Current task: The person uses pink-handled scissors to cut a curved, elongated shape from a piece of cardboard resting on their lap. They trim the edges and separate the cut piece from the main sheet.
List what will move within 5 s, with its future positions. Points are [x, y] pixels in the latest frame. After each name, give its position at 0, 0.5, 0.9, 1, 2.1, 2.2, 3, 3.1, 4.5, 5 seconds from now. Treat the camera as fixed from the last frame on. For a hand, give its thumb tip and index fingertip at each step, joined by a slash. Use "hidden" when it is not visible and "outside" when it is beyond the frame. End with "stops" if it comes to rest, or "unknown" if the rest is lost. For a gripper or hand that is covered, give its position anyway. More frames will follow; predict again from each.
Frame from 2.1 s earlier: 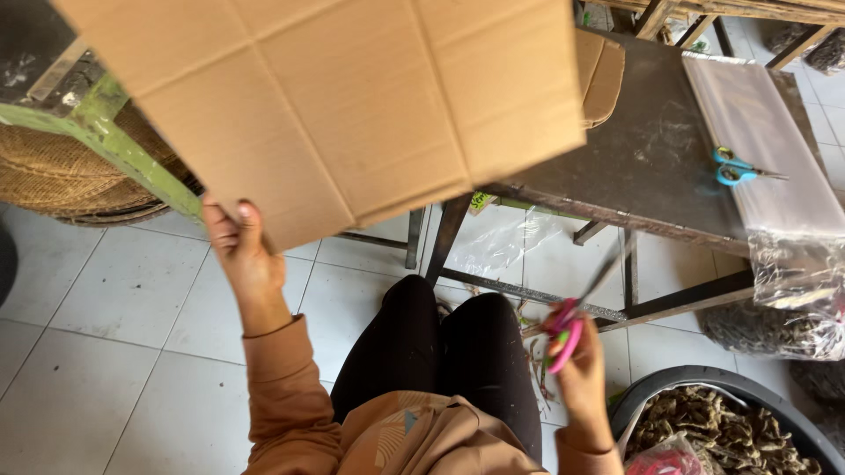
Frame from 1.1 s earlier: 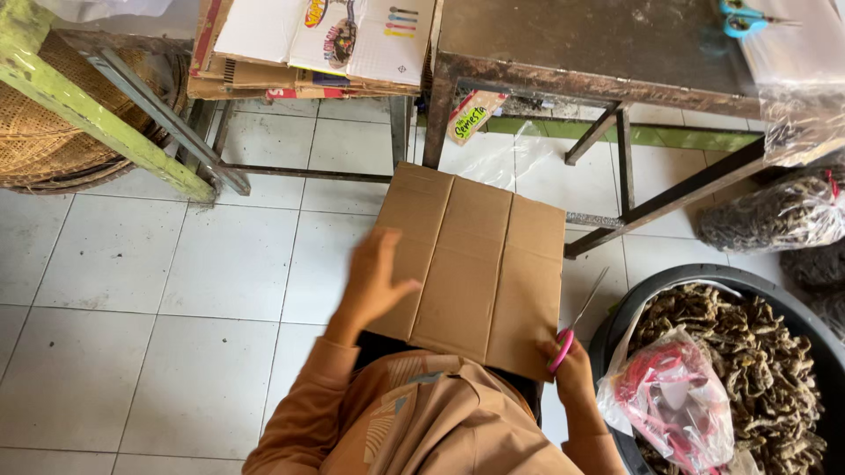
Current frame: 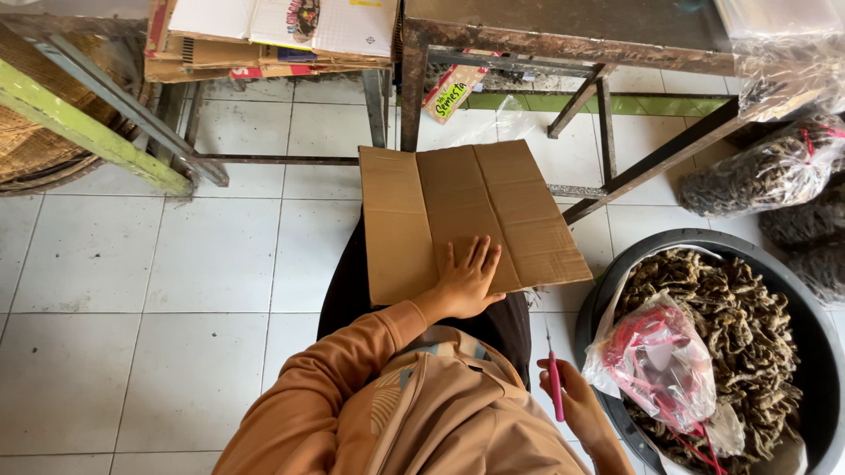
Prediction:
large brown cardboard sheet: [465, 222] [453, 237] [453, 237] [453, 237] [453, 237] [453, 237] [445, 239] [444, 241] [444, 225] [444, 224]
pink-handled scissors: [552, 362] [591, 275] [535, 282] [536, 284] [545, 265] [543, 266] [476, 261] [468, 263] [479, 248] [480, 248]
rounded cardboard template: outside outside outside outside [413, 275] [409, 279] [398, 282] [395, 284] [407, 277] [406, 276]
left hand: [500, 299]/[493, 249] [490, 182]/[482, 172] outside outside [372, 240]/[362, 232] [377, 245]/[365, 232] [364, 256]/[355, 247] [369, 261]/[366, 254] [379, 259]/[363, 247] [378, 258]/[365, 243]
right hand: [545, 378]/[540, 366] [560, 289]/[589, 296] [516, 301]/[549, 297] [516, 300]/[552, 296] [520, 286]/[551, 282] [524, 285]/[554, 279] [462, 286]/[484, 271] [459, 289]/[480, 272] [474, 286]/[486, 258] [474, 285]/[487, 259]

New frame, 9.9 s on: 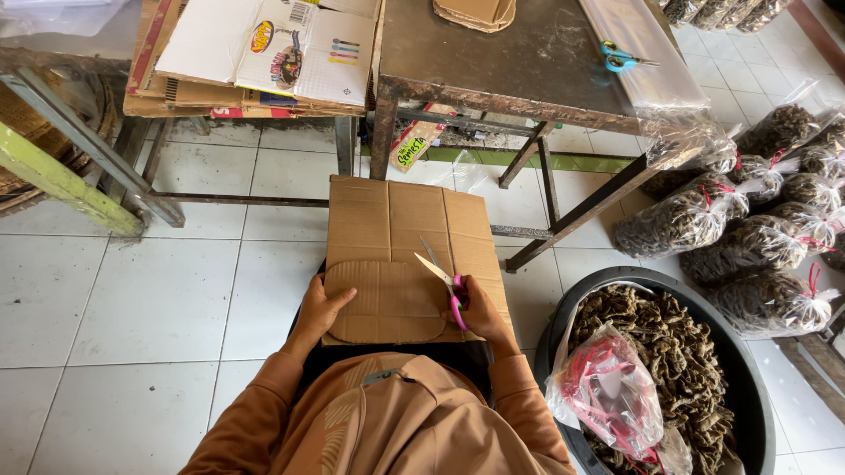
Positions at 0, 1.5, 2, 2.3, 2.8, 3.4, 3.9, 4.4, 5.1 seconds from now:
large brown cardboard sheet: [412, 260] [417, 255] [417, 255] [416, 256] [412, 253] [466, 122] [392, 70] [402, 107] [402, 103]
pink-handled scissors: [449, 281] [452, 281] [452, 281] [451, 282] [455, 281] [625, 323] [549, 298] [536, 231] [538, 223]
rounded cardboard template: [385, 302] [390, 303] [389, 303] [389, 302] [390, 302] [433, 225] [456, 118] [463, 163] [464, 163]
left hand: [354, 288]/[337, 276] [359, 295]/[345, 275] [358, 282]/[350, 278] [350, 267]/[339, 279] [360, 284]/[353, 279] [360, 240]/[353, 226] [416, 151]/[402, 142] [438, 200]/[431, 194] [429, 210]/[437, 213]
right hand: [444, 316]/[454, 288] [446, 316]/[457, 290] [445, 318]/[456, 290] [444, 319]/[455, 288] [447, 315]/[460, 286] [568, 339]/[594, 317] [508, 317]/[525, 304] [497, 231]/[509, 237] [494, 223]/[513, 226]

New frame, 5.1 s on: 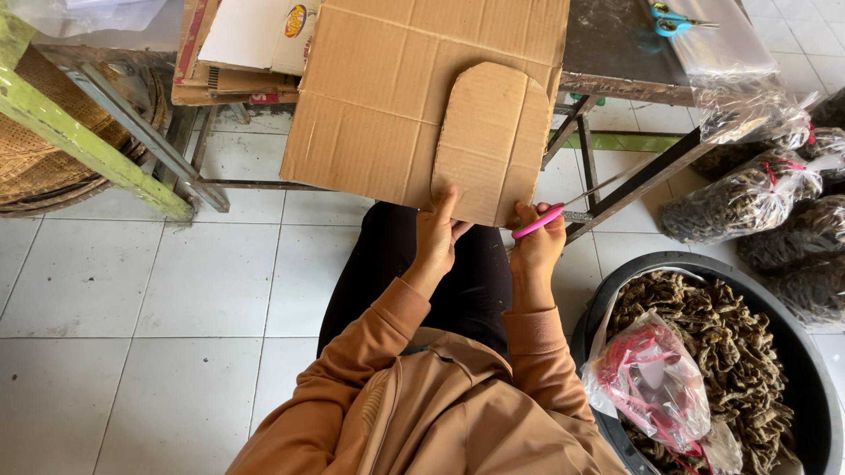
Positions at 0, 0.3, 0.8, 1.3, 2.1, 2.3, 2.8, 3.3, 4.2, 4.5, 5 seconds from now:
large brown cardboard sheet: [429, 86] [435, 93] [434, 95] [436, 100] [432, 90] [432, 88] [427, 89] [428, 90] [431, 86] [433, 84] [462, 112]
pink-handled scissors: [568, 205] [569, 201] [573, 206] [580, 205] [515, 262] [520, 260] [520, 259] [515, 242] [529, 233] [534, 234] [578, 257]
rounded cardboard template: [491, 144] [490, 146] [497, 150] [498, 153] [502, 138] [502, 140] [499, 133] [502, 136] [507, 136] [508, 138] [509, 176]
left hand: [455, 191]/[464, 195] [467, 200]/[468, 199] [474, 205]/[472, 204] [481, 212]/[481, 211] [489, 199]/[487, 199] [489, 200]/[487, 200] [487, 196]/[488, 196] [492, 199]/[490, 202] [493, 202]/[490, 205] [493, 206]/[490, 207] [467, 227]/[462, 235]
right hand: [522, 205]/[541, 208] [522, 208]/[541, 210] [528, 213]/[545, 213] [535, 212]/[551, 213] [496, 273]/[479, 279] [481, 275]/[480, 275] [516, 273]/[488, 274] [514, 253]/[478, 260] [530, 246]/[496, 254] [529, 248]/[503, 253] [569, 264]/[540, 267]

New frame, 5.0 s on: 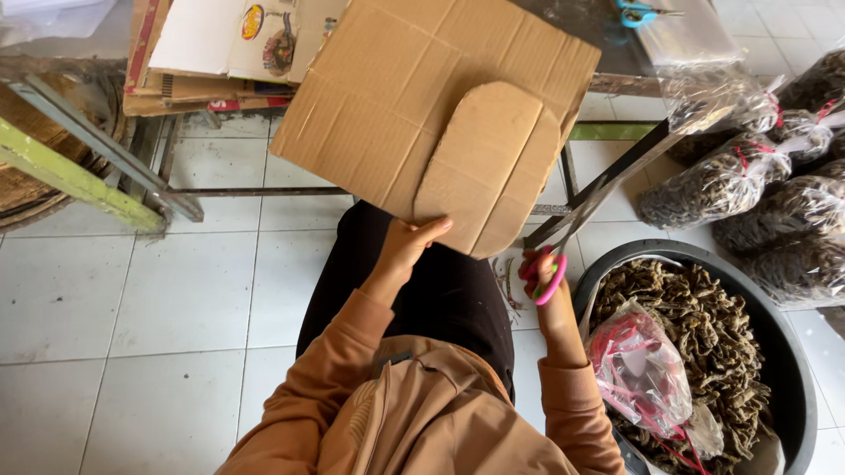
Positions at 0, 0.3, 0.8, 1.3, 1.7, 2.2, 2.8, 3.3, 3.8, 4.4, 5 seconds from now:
large brown cardboard sheet: [436, 106] [433, 109] [435, 112] [428, 111] [441, 121] [452, 128] [441, 111] [447, 97] [441, 96] [433, 99] [427, 95]
pink-handled scissors: [560, 247] [517, 251] [506, 257] [512, 256] [528, 256] [544, 240] [534, 232] [505, 238] [493, 238] stops
rounded cardboard template: [487, 169] [474, 185] [476, 187] [478, 185] [486, 197] [490, 205] [451, 204] [431, 189] [424, 191] [416, 193] [413, 190]
left hand: [447, 223]/[443, 232] [436, 230]/[428, 245] [440, 234]/[429, 250] [442, 234]/[434, 248] [447, 246]/[443, 256] [447, 256]/[444, 260] [402, 240]/[396, 238] [379, 212]/[351, 195] [371, 198]/[332, 195] [366, 196]/[335, 189] [364, 192]/[326, 189]
right hand: [551, 255]/[523, 258] [513, 268]/[488, 278] [499, 260]/[478, 281] [511, 252]/[491, 273] [529, 246]/[506, 254] [542, 234]/[519, 247] [546, 253]/[517, 268] [499, 251]/[488, 269] [484, 254]/[476, 273] [495, 254]/[474, 274] [484, 252]/[480, 274]

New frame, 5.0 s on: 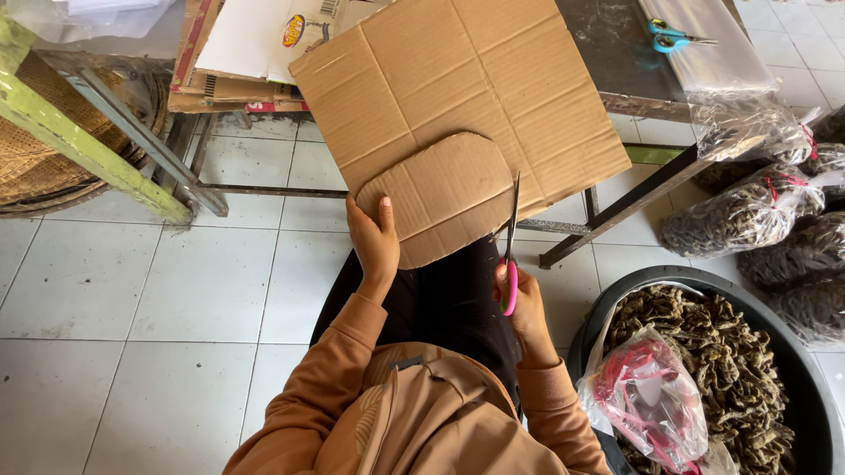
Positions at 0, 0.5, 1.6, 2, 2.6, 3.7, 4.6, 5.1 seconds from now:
large brown cardboard sheet: [456, 110] [451, 106] [452, 110] [449, 107] [444, 104] [448, 103] [449, 133] [452, 136]
pink-handled scissors: [510, 248] [507, 235] [506, 233] [508, 230] [504, 221] [495, 223] [554, 244] [583, 214]
rounded cardboard template: [434, 199] [432, 199] [426, 198] [423, 198] [421, 196] [414, 192] [502, 207] [519, 194]
left hand: [388, 199]/[351, 194] [386, 197]/[348, 188] [380, 191]/[348, 173] [378, 188]/[341, 172] [374, 185]/[337, 169] [367, 177]/[337, 156] [451, 238]/[436, 235] [462, 248]/[459, 241]
right hand: [501, 264]/[495, 286] [517, 250]/[484, 263] [504, 247]/[496, 268] [512, 246]/[499, 267] [510, 235]/[496, 254] [498, 240]/[486, 254] [513, 240]/[526, 231] [539, 219]/[549, 212]

